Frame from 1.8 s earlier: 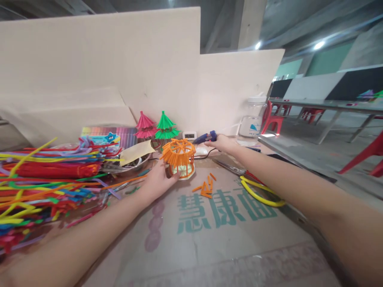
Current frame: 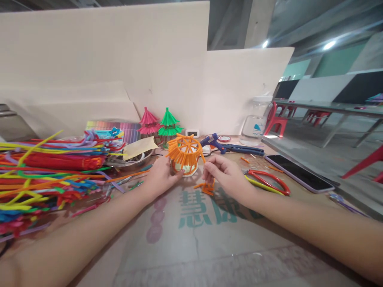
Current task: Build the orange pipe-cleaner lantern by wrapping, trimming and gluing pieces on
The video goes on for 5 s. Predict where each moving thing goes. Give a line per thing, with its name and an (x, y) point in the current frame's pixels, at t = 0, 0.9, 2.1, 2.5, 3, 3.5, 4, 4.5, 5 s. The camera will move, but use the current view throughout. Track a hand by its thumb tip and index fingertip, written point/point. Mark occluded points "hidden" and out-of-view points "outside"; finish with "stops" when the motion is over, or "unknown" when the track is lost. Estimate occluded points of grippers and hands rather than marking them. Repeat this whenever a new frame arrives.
right hand: (204, 163)/(206, 172) (198, 165)/(201, 173) (199, 163)/(201, 171) (198, 171)/(194, 152) (197, 168)/(194, 154) (197, 168)/(193, 155) (196, 170)/(193, 154) (198, 174)/(195, 162) (199, 169)/(195, 169)

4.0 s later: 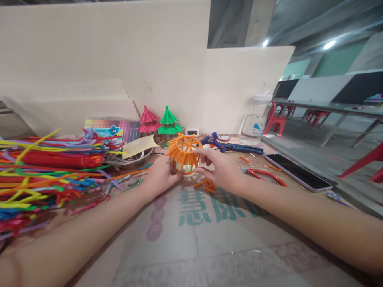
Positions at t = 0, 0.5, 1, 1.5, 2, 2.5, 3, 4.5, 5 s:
right hand: (196, 169)/(193, 153) (198, 173)/(195, 161) (199, 167)/(195, 168) (199, 180)/(205, 187) (213, 148)/(208, 147) (214, 144)/(214, 151) (209, 151)/(209, 164) (205, 156)/(205, 159) (204, 160)/(204, 164)

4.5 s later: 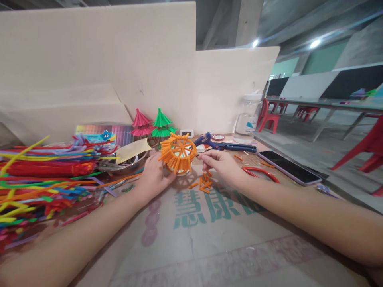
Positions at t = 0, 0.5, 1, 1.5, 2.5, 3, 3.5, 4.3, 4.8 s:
right hand: (198, 157)/(198, 160) (197, 162)/(198, 165) (198, 160)/(201, 164) (200, 156)/(205, 164) (199, 157)/(203, 166) (204, 145)/(211, 153) (213, 129)/(224, 132) (198, 159)/(197, 163) (198, 158)/(202, 162)

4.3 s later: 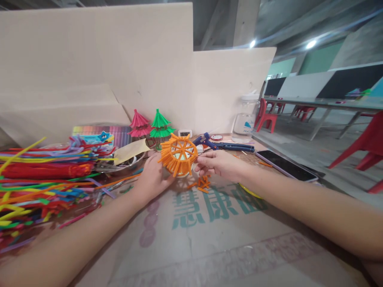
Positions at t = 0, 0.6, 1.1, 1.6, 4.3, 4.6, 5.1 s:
blue hot glue gun: (203, 140) (203, 140) (203, 140) (203, 140) (204, 141) (202, 141) (213, 136)
left hand: (176, 173)/(177, 160) (176, 173)/(177, 160) (175, 173)/(176, 161) (175, 173)/(176, 160) (176, 169)/(170, 162) (173, 168)/(172, 162) (180, 174)/(174, 165)
right hand: (196, 160)/(196, 164) (196, 159)/(200, 162) (194, 164)/(197, 163) (196, 161)/(200, 161) (216, 148)/(213, 140) (206, 146)/(207, 142) (209, 144)/(210, 145)

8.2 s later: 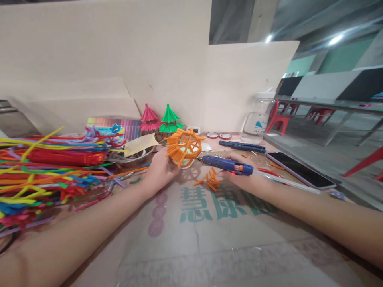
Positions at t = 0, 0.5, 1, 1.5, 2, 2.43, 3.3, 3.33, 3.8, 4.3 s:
blue hot glue gun: (226, 165) (225, 165) (225, 164) (225, 165) (225, 164) (226, 164) (225, 164) (225, 165) (225, 164) (231, 152)
right hand: (216, 172)/(221, 166) (216, 173)/(222, 167) (216, 173)/(220, 169) (217, 173)/(220, 161) (216, 173)/(220, 164) (217, 172)/(220, 164) (216, 172)/(221, 165) (216, 172)/(222, 165) (216, 171)/(221, 164) (222, 158)/(224, 155)

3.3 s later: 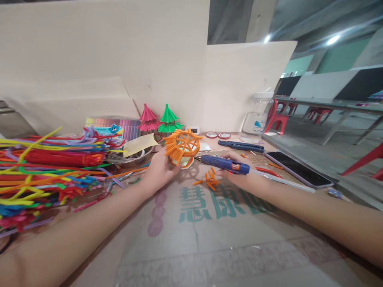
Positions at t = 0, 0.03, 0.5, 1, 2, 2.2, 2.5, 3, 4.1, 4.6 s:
blue hot glue gun: (223, 164) (223, 164) (223, 164) (229, 151) (212, 139) stops
short orange pipe-cleaner piece: (197, 183) (197, 183) (197, 183) (197, 183) (197, 183) (197, 183) (195, 185) (202, 155) (194, 155) (193, 156)
right hand: (215, 172)/(220, 164) (215, 172)/(220, 164) (215, 170)/(220, 164) (221, 157)/(223, 154) (220, 145)/(222, 146) (210, 160)/(210, 161) (196, 185)/(196, 186) (205, 153)/(206, 154) (198, 158)/(201, 166) (197, 161)/(201, 168)

